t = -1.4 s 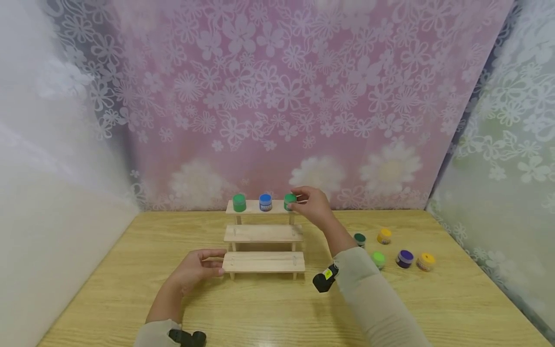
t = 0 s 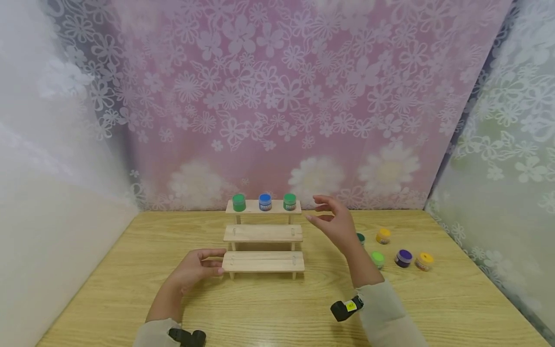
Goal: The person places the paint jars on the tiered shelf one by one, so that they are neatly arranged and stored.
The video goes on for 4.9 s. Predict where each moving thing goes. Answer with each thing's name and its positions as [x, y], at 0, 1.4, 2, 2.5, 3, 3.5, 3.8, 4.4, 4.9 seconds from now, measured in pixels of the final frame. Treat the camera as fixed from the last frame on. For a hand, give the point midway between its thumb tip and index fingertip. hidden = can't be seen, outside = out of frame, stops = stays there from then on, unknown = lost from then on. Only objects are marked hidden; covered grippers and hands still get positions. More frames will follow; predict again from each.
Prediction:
light green paint jar: [378, 259] [378, 259] [378, 259] [378, 259] [378, 259] [375, 261] [374, 262] [372, 262] [365, 256]
right hand: [315, 207] [356, 227] [372, 237] [382, 243] [381, 249] [377, 255] [376, 257] [374, 259] [368, 251]

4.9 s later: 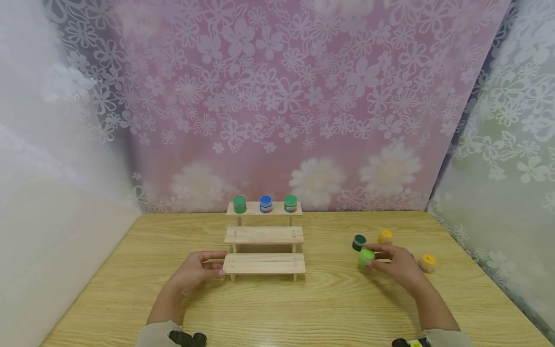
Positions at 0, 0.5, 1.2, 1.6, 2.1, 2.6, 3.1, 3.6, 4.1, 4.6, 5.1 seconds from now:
light green paint jar: [366, 257] [358, 252] [344, 249] [333, 248] [322, 244] [311, 238] [296, 234] [279, 230] [265, 229] [251, 229] [242, 230]
right hand: [369, 252] [362, 249] [349, 246] [338, 246] [326, 241] [316, 236] [301, 232] [284, 227] [269, 226] [255, 227] [246, 226]

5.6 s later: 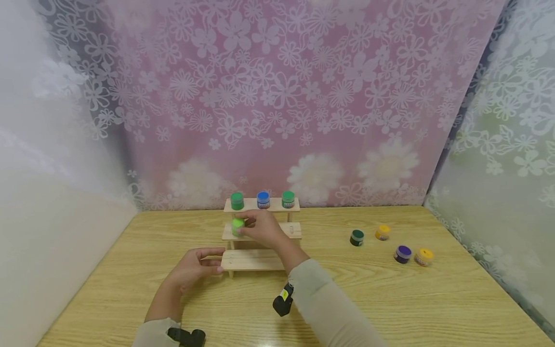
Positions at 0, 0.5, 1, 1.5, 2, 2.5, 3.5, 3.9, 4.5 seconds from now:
right hand: [242, 223] [243, 224] [253, 223] [263, 225] [277, 227] [295, 226] [326, 223] [339, 222] [355, 223]

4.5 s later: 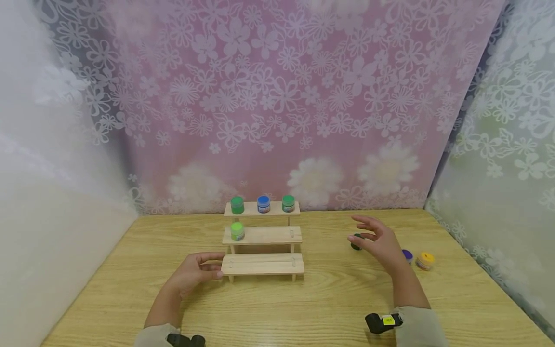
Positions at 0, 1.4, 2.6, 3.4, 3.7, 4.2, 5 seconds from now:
dark green paint jar: [356, 241] [358, 241] [353, 235] [342, 236] [337, 233] [326, 229] [302, 225]
right hand: [356, 226] [359, 235] [356, 232] [345, 234] [340, 231] [329, 228] [306, 223]

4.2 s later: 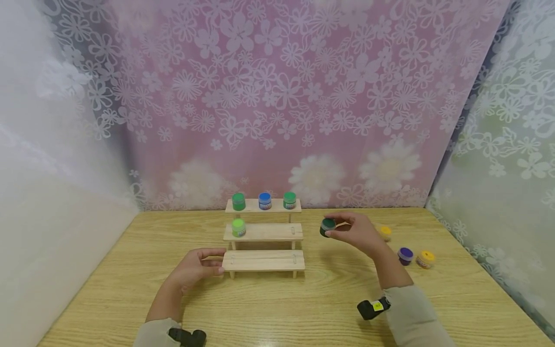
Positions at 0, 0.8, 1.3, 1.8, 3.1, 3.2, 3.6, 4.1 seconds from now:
dark green paint jar: [328, 227] [303, 223] [289, 223] [278, 225] [266, 227] stops
right hand: [330, 225] [308, 220] [290, 220] [280, 223] [269, 225] [270, 226] [274, 224] [284, 224]

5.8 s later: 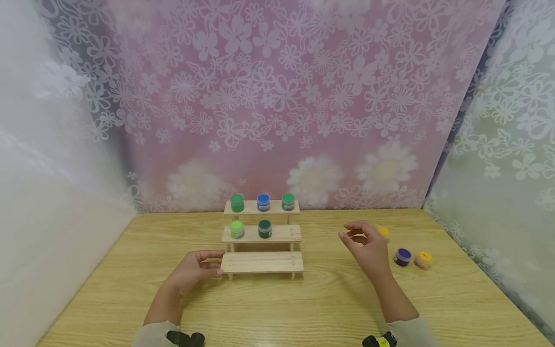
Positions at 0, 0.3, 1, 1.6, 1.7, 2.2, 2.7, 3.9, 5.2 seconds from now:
purple paint jar: [402, 257] [402, 257] [402, 257] [402, 257] [402, 257] [402, 257] [403, 257] [377, 258] [347, 241]
right hand: [346, 230] [359, 230] [382, 236] [399, 246] [402, 247] [409, 252] [404, 254] [381, 254] [351, 240]

